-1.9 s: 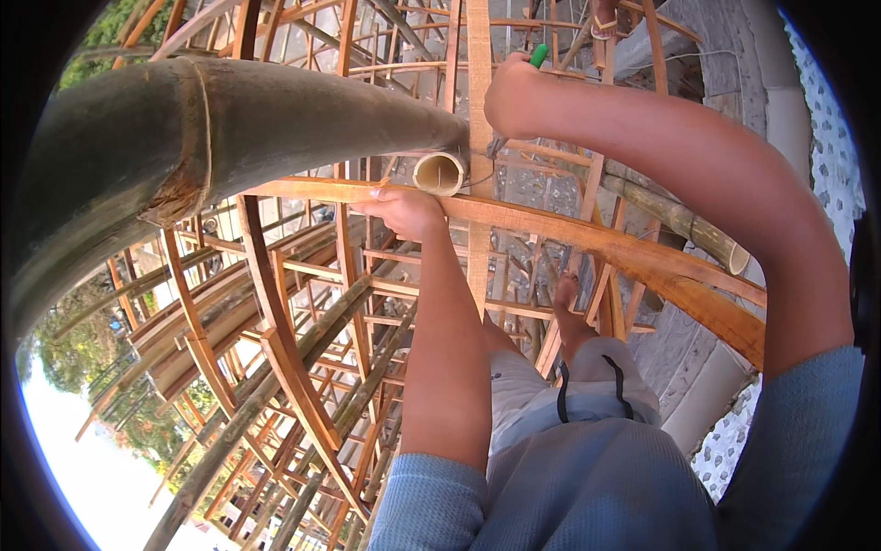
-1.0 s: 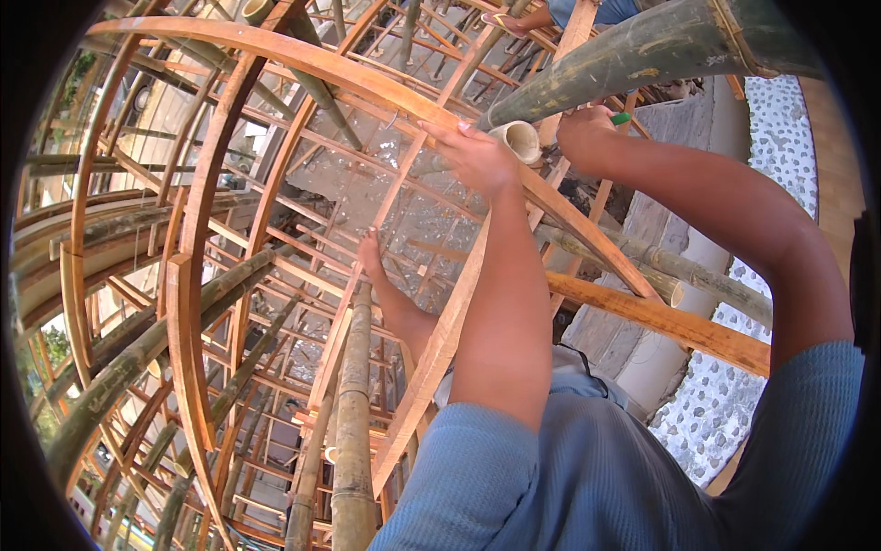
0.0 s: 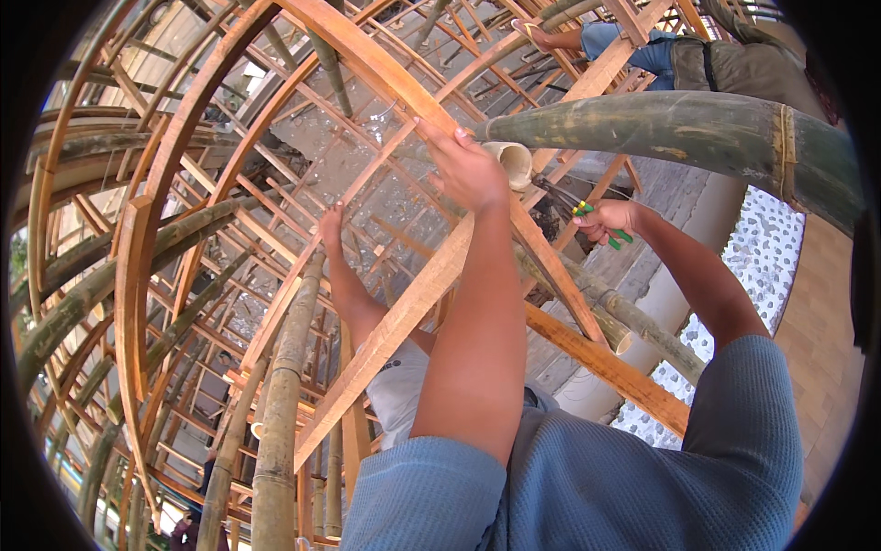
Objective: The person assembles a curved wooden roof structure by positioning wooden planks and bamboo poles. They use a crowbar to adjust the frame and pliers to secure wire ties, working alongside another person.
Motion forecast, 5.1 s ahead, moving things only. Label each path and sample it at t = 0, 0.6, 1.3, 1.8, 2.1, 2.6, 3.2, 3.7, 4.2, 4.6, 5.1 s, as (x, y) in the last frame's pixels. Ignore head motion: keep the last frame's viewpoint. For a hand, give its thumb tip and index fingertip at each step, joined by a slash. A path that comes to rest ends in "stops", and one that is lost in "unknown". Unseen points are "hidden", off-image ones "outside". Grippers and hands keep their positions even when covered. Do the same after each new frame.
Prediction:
green-handled pliers: (578, 209) (581, 191) (574, 194) (595, 152) (576, 160) (552, 213) (582, 151) (566, 210) (629, 215) (607, 199) (581, 158)
left hand: (457, 132)/(413, 121) (455, 130)/(411, 121) (450, 124)/(409, 114) (453, 128)/(410, 120) (453, 127)/(410, 119) (441, 136)/(396, 133) (452, 123)/(413, 114) stops
right hand: (572, 218)/(593, 223) (567, 200)/(596, 211) (566, 196)/(579, 209) (577, 171)/(585, 158) (576, 177)/(596, 158) (530, 218)/(545, 223) (581, 164)/(590, 160) (578, 216)/(569, 213) (636, 237)/(627, 213) (624, 211)/(597, 196) (595, 182)/(589, 176)

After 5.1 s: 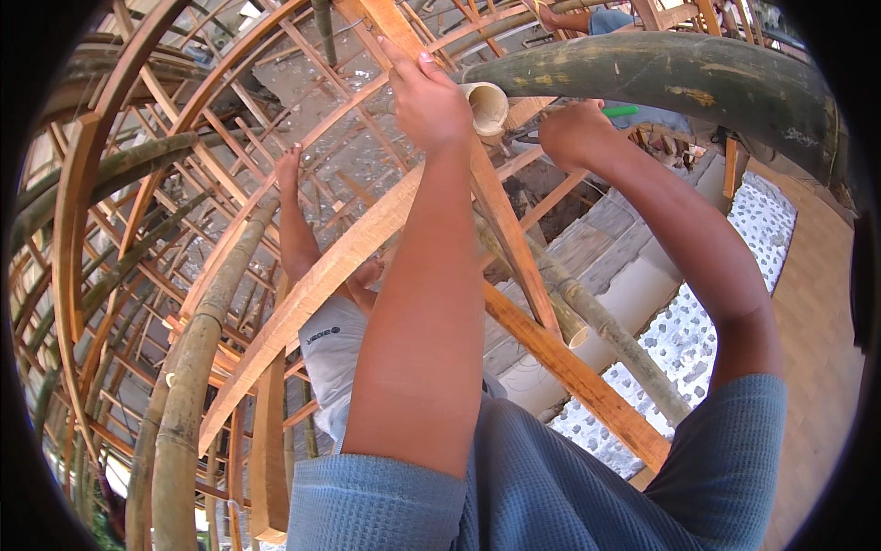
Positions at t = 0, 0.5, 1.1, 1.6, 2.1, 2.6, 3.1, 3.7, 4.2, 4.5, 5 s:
green-handled pliers: (564, 124) (571, 123) (578, 128) (556, 153) (548, 141) (516, 178) (560, 130) (509, 124) (490, 153) (418, 173) (455, 296)
left hand: (424, 58)/(377, 44) (426, 59)/(379, 42) (428, 59)/(382, 42) (424, 61)/(377, 45) (424, 59)/(377, 44) (423, 61)/(376, 47) (419, 59)/(374, 46) (420, 64)/(376, 49) (373, 61)/(336, 36) (360, 104)/(368, 94) (403, 147)/(398, 140)
right hand: (576, 152)/(570, 145) (560, 143)/(557, 135) (555, 145)/(557, 130) (537, 163)/(554, 161) (534, 155)/(556, 148) (499, 174)/(515, 186) (568, 135)/(573, 135) (511, 134)/(526, 143) (476, 109)/(462, 120) (423, 145)/(399, 146) (442, 294)/(452, 270)

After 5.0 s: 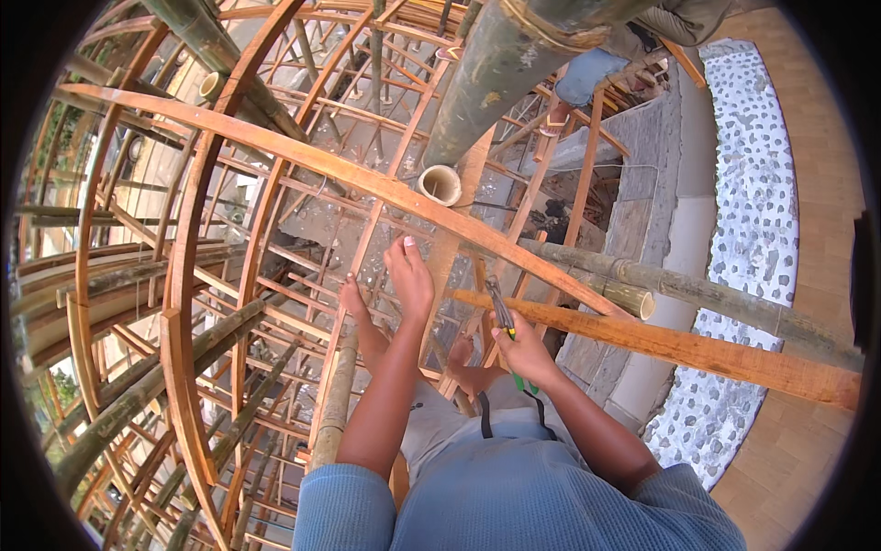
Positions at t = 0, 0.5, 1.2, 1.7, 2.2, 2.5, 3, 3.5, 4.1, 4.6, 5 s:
green-handled pliers: (507, 328) (379, 316) (289, 156) (278, 155) (280, 154) (280, 152) (280, 151) (280, 151) (285, 158) (294, 156) (289, 150)
thin metal wire tie: hidden (474, 206) (476, 200) (472, 201) (467, 203) (465, 202) (466, 202) (445, 202) (453, 205) stops
left hand: (405, 244)/(401, 240) (366, 280)/(383, 297) (302, 134)/(283, 136) (294, 133)/(272, 134) (298, 128)/(272, 133) (299, 126)/(271, 131) (299, 126)/(271, 131) (300, 124)/(275, 129) (301, 136)/(280, 135) (306, 135)/(288, 133) (305, 127)/(282, 131)
right hand: (495, 332)/(495, 310) (478, 348)/(472, 325) (444, 210)/(444, 206) (440, 213)/(438, 211) (439, 213)/(440, 206) (439, 210)/(438, 205) (444, 208)/(440, 203) (431, 214)/(428, 209) (451, 239)/(433, 246) (448, 262)/(431, 259) (447, 207)/(451, 203)

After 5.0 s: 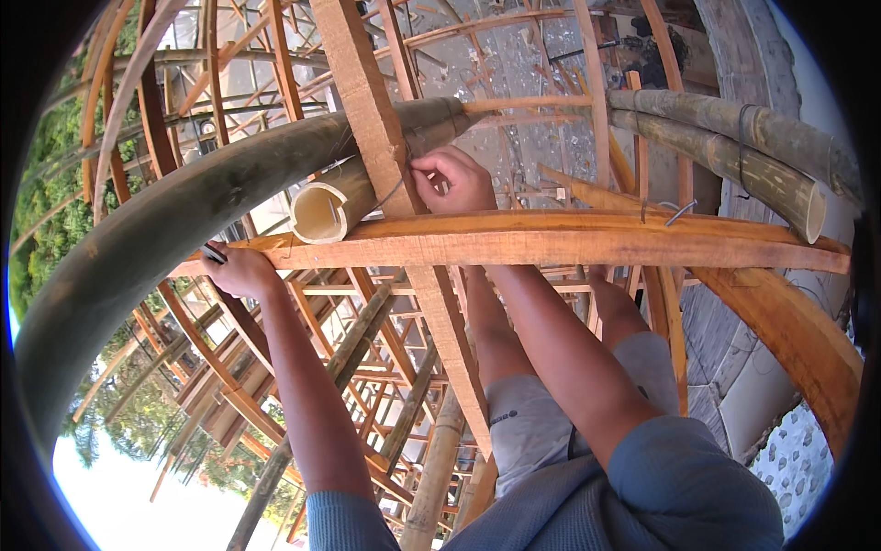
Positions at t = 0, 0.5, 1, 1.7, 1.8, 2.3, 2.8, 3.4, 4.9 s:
green-handled pliers: (222, 259) (221, 261) (220, 262) (221, 259) (223, 262) (228, 268) (240, 247) (278, 316) (492, 156)
left hand: (208, 240)/(208, 246) (209, 241)/(207, 248) (209, 241)/(208, 247) (210, 237)/(207, 245) (212, 241)/(210, 244) (213, 249)/(214, 251) (239, 247)/(235, 244) (249, 310)/(264, 304) (308, 164)/(326, 165)
right hand: (413, 175)/(417, 162) (418, 172)/(417, 162) (420, 188)/(413, 178) (439, 185)/(415, 185) (454, 203)/(432, 207) (369, 283)/(355, 286) (509, 312)/(503, 305) (432, 179)/(463, 168) (482, 209)/(450, 171)

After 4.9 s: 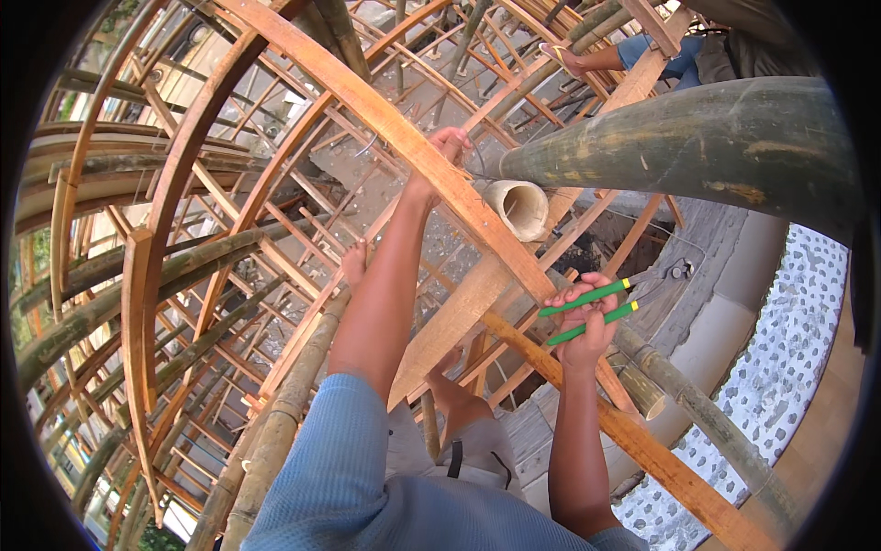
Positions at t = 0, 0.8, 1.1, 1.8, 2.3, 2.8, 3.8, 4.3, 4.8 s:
green-handled pliers: (622, 295) (612, 316) (569, 371) (557, 383) (607, 268) (568, 250) (555, 252) (561, 268) (567, 258)
thin metal wire tie: (536, 237) (536, 237) (536, 237) (536, 237) (536, 237) (533, 237) (516, 237) (520, 239) (511, 237)
left hand: (462, 132)/(466, 148) (474, 176)/(456, 170) (487, 198)/(469, 184) (486, 129)/(492, 124) (389, 90)/(328, 81) (371, 105)/(353, 66) (374, 103)/(349, 74) (377, 104)/(353, 82) (371, 106)/(351, 81)
right hand: (586, 304)/(587, 274) (594, 339)/(599, 297) (554, 396)/(558, 357) (543, 409)/(559, 371) (620, 297)/(598, 280) (589, 269)/(559, 261) (571, 264)/(562, 269) (571, 285)/(557, 280) (579, 270)/(566, 264)

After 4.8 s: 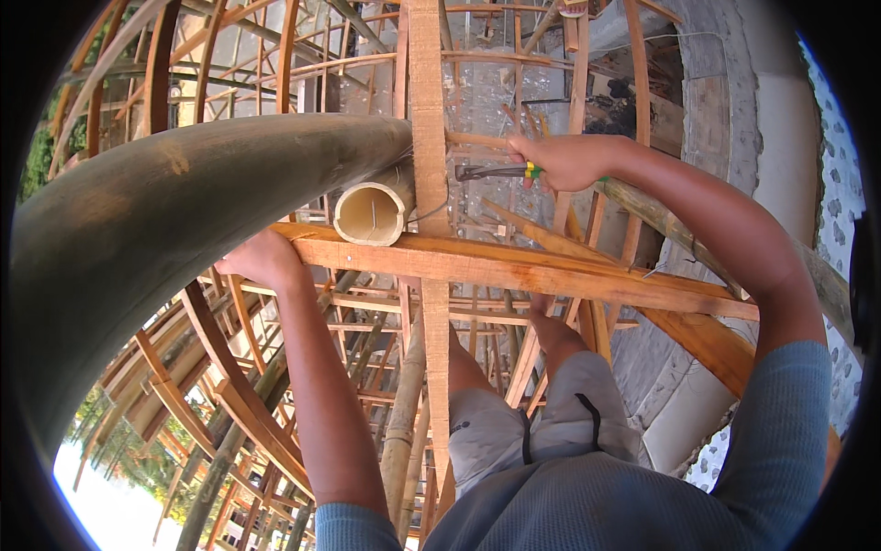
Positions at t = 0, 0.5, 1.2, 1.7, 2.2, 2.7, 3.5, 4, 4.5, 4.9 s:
green-handled pliers: (526, 171) (513, 183) (503, 182) (504, 192) (498, 178) (505, 183) (524, 184) (538, 175) (564, 186) (591, 39)
left hand: (242, 222)/(221, 217) (237, 214)/(216, 217) (248, 214)/(246, 216) (253, 209)/(247, 211) (251, 206)/(249, 211) (247, 207)/(250, 209) (255, 228)/(243, 209) (247, 216)/(220, 212) (238, 230)/(222, 221) (239, 222)/(228, 203)
right hand: (549, 175)/(532, 177) (547, 181)/(507, 201) (532, 172)/(506, 203) (528, 195)/(524, 202) (520, 174)/(517, 173) (500, 194)/(508, 189) (509, 204)/(535, 190) (532, 185)/(526, 181) (562, 199)/(558, 191) (559, 14)/(544, 25)

